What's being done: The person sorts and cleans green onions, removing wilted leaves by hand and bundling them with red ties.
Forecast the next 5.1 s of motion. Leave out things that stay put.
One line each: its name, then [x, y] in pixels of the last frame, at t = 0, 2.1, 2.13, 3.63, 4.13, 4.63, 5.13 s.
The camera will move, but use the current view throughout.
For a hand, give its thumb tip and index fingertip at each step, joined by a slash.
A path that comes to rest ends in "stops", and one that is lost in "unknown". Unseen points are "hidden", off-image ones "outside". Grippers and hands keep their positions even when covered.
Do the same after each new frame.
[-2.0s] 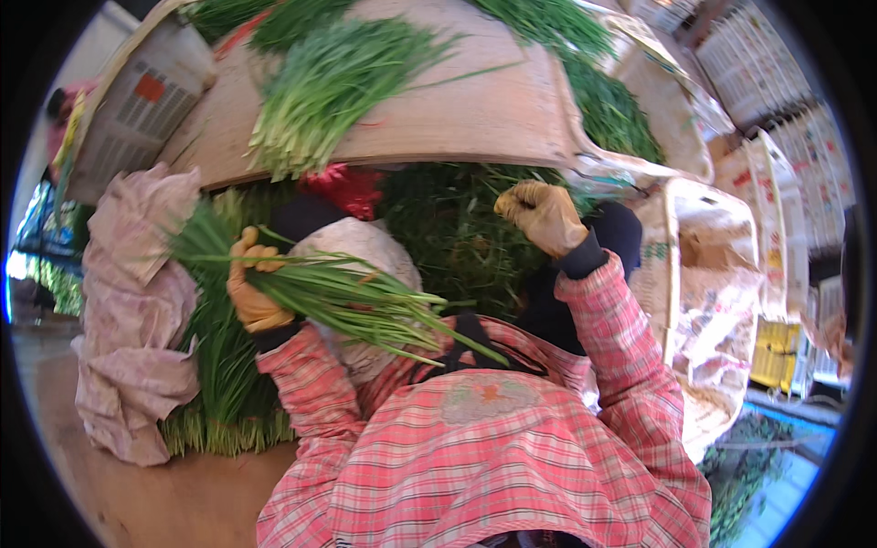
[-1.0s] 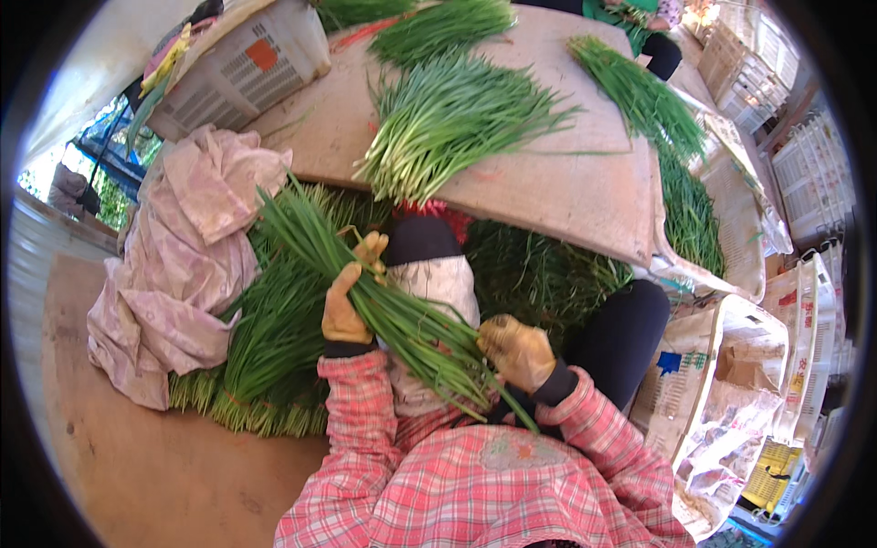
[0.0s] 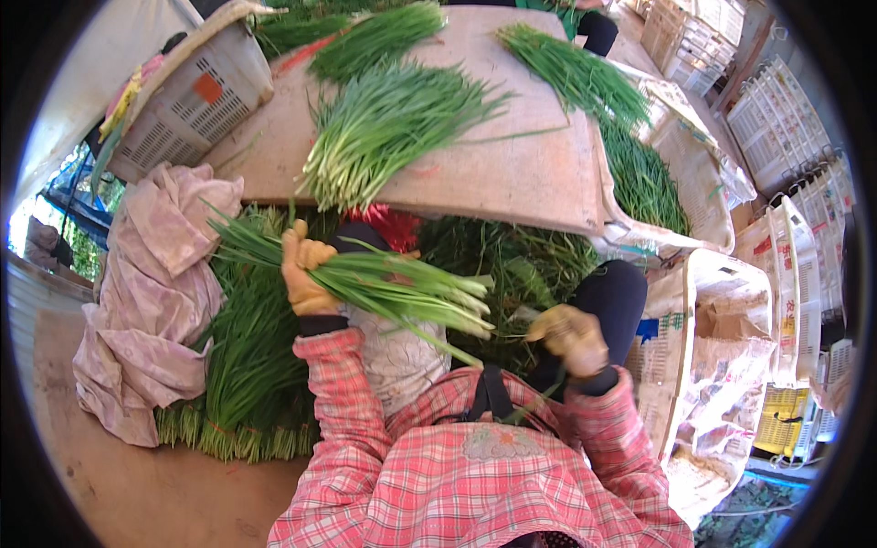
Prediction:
bunch of green onions: [367, 277] [343, 293] [343, 294] [352, 290] [351, 297] [369, 304] [362, 311]
left hand: [284, 235]/[298, 226] [281, 270]/[293, 263] [281, 270]/[292, 262] [275, 271]/[284, 264] [265, 284]/[272, 279] [281, 268]/[293, 286] [286, 269]/[290, 282]
right hand: [550, 319]/[541, 330] [518, 285]/[521, 278] [498, 284]/[499, 276] [480, 293]/[486, 274] [515, 310]/[518, 297] [471, 344]/[480, 341] [460, 308]/[455, 287]

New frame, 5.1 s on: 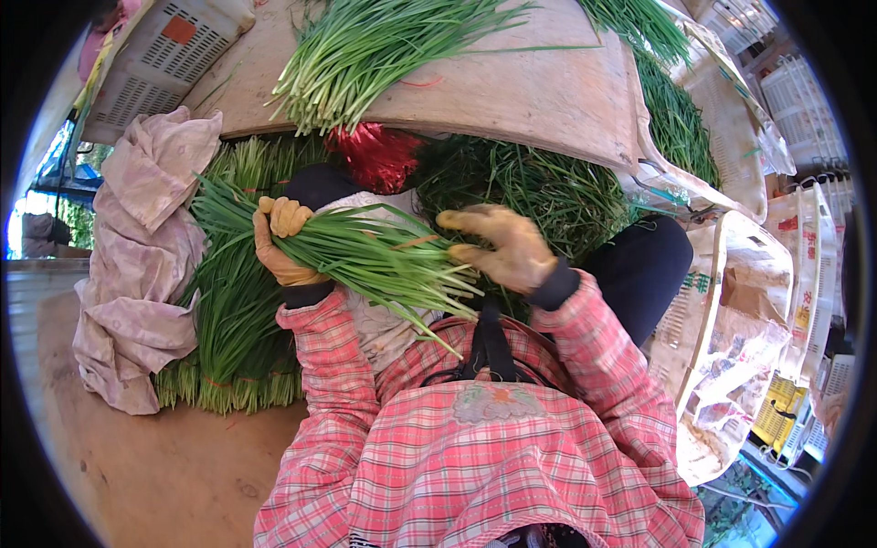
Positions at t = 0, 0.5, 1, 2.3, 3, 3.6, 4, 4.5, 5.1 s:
bunch of green onions: [349, 252] [342, 254] [340, 254] [355, 267] [340, 288] [328, 304] [352, 269] [360, 250] [344, 304]
left hand: [259, 211]/[265, 225] [260, 215]/[267, 218] [260, 214]/[270, 219] [256, 218]/[257, 234] [247, 239]/[252, 253] [243, 244]/[251, 255] [249, 215]/[254, 241] [258, 210]/[259, 236] [252, 203]/[249, 224]
right hand: [465, 249]/[459, 223] [435, 262]/[420, 246] [503, 227]/[489, 202] [550, 284]/[556, 276] [459, 284]/[450, 274] [425, 292]/[419, 259] [517, 262]/[515, 263] [497, 301]/[484, 249] [526, 313]/[515, 278]

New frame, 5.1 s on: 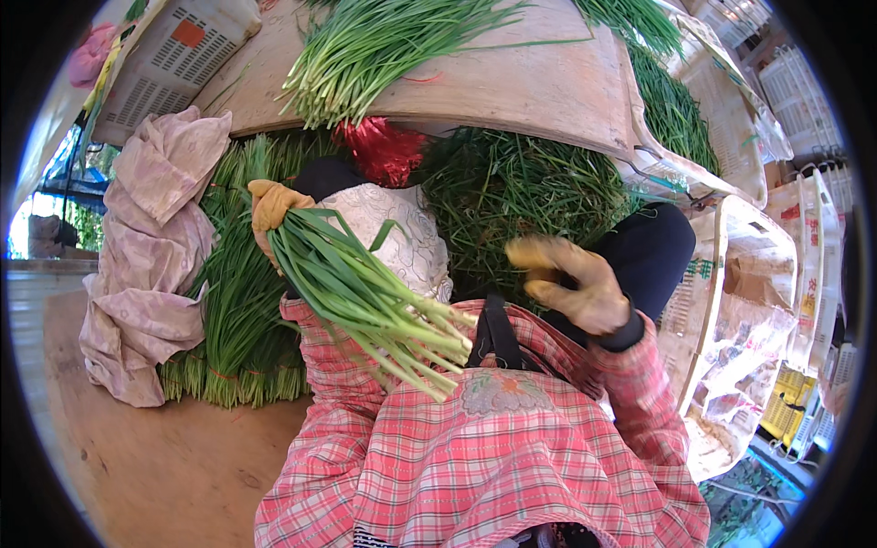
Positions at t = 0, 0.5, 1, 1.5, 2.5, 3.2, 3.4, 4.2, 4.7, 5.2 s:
bunch of green onions: [349, 285] [416, 256] [392, 220] [394, 230] [374, 224] [368, 236] [367, 236] [362, 241] [346, 225] [358, 218]
left hand: [263, 186]/[260, 205] [319, 164]/[311, 194] [285, 181]/[289, 180] [304, 175]/[319, 169] [293, 186]/[307, 176] [282, 194]/[291, 186] [285, 189]/[294, 184] [275, 196]/[282, 190] [259, 208]/[263, 210] [263, 201]/[271, 191]
right hand: [527, 288]/[515, 253] [530, 285]/[517, 266] [506, 241]/[513, 192] [568, 202]/[566, 217] [466, 214]/[459, 209] [485, 208]/[486, 193] [490, 209]/[489, 216] [546, 199]/[545, 204] [541, 193]/[547, 187] [450, 243]/[444, 225]

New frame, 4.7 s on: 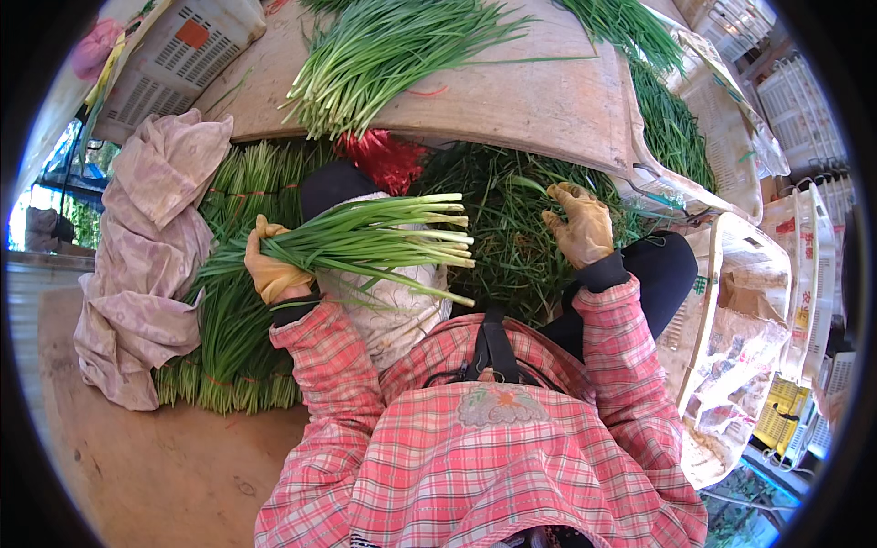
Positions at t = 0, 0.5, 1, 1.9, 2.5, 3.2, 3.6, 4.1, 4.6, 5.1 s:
bunch of green onions: [345, 238] [358, 233] [363, 241] [377, 240] [380, 234] [378, 228] [343, 222] [361, 234] [373, 239] [373, 240]
left hand: [258, 219]/[262, 222] [263, 213]/[270, 203] [277, 201]/[291, 195] [290, 194]/[308, 188] [290, 201]/[303, 192] [284, 208]/[294, 194] [257, 230]/[264, 214] [277, 212]/[288, 197] [288, 206]/[300, 192] [302, 198]/[316, 185]
right hand: [540, 211]/[545, 205] [450, 261]/[444, 243] [469, 246]/[470, 247] [475, 252]/[473, 240] [485, 257]/[477, 241] [593, 246]/[565, 226] [629, 234]/[628, 224] [462, 238]/[446, 215] [467, 228]/[465, 217] [472, 255]/[460, 244]

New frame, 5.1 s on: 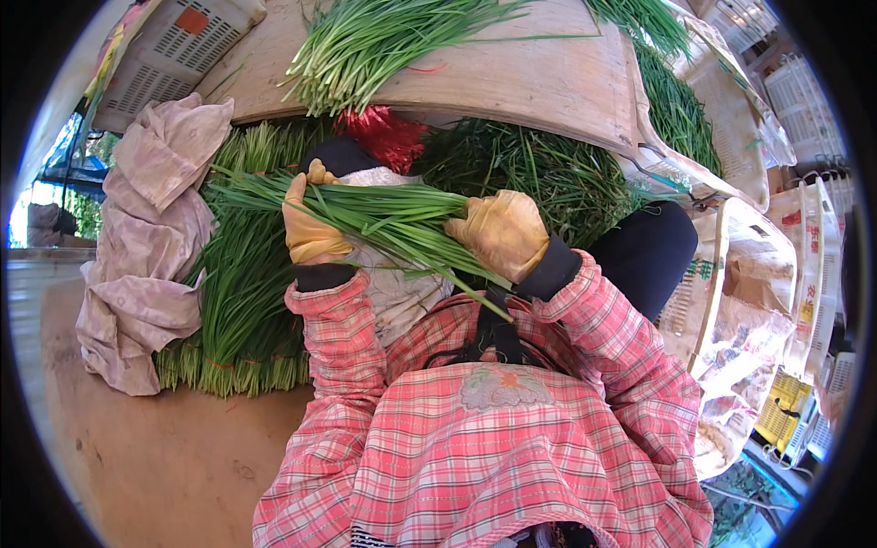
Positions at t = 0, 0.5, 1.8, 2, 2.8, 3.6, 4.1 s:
bunch of green onions: [370, 216] [368, 208] [379, 217] [361, 209] [359, 214] [365, 207] [359, 187]
left hand: [299, 177]/[313, 165] [277, 195]/[282, 181] [288, 187]/[296, 172] [270, 200]/[276, 185] [279, 186]/[291, 171] [292, 171]/[306, 162] [270, 204]/[273, 189]
right hand: [470, 230]/[458, 219] [544, 243]/[544, 224] [468, 225]/[465, 211] [536, 212]/[537, 210] [443, 226]/[440, 216] [437, 216]/[439, 217] [486, 272]/[480, 257]

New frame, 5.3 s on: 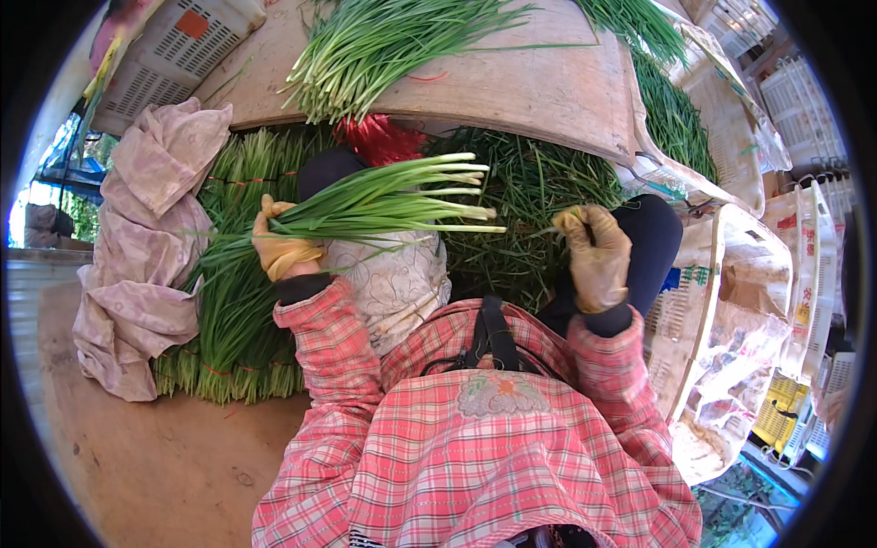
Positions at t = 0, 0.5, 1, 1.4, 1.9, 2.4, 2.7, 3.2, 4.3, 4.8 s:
bunch of green onions: [351, 207] [353, 221] [361, 236] [320, 244] [445, 132] [549, 148] [531, 158] [504, 184] [473, 158] [447, 138]
left hand: [261, 208]/[264, 198] [262, 204]/[255, 188] [257, 186]/[257, 213] [246, 178]/[249, 212] [465, 64]/[488, 75] [444, 141]/[490, 155] [497, 271]/[506, 261] [487, 300]/[494, 281] [459, 276]/[464, 254] [444, 250]/[450, 229]
right hand: [548, 230]/[554, 221] [462, 255]/[478, 258] [468, 256]/[471, 225] [509, 287]/[507, 213] [450, 275]/[426, 236] [523, 234]/[499, 200] [486, 219]/[483, 212] [481, 264]/[474, 257] [472, 246]/[467, 232] [528, 150]/[516, 142]

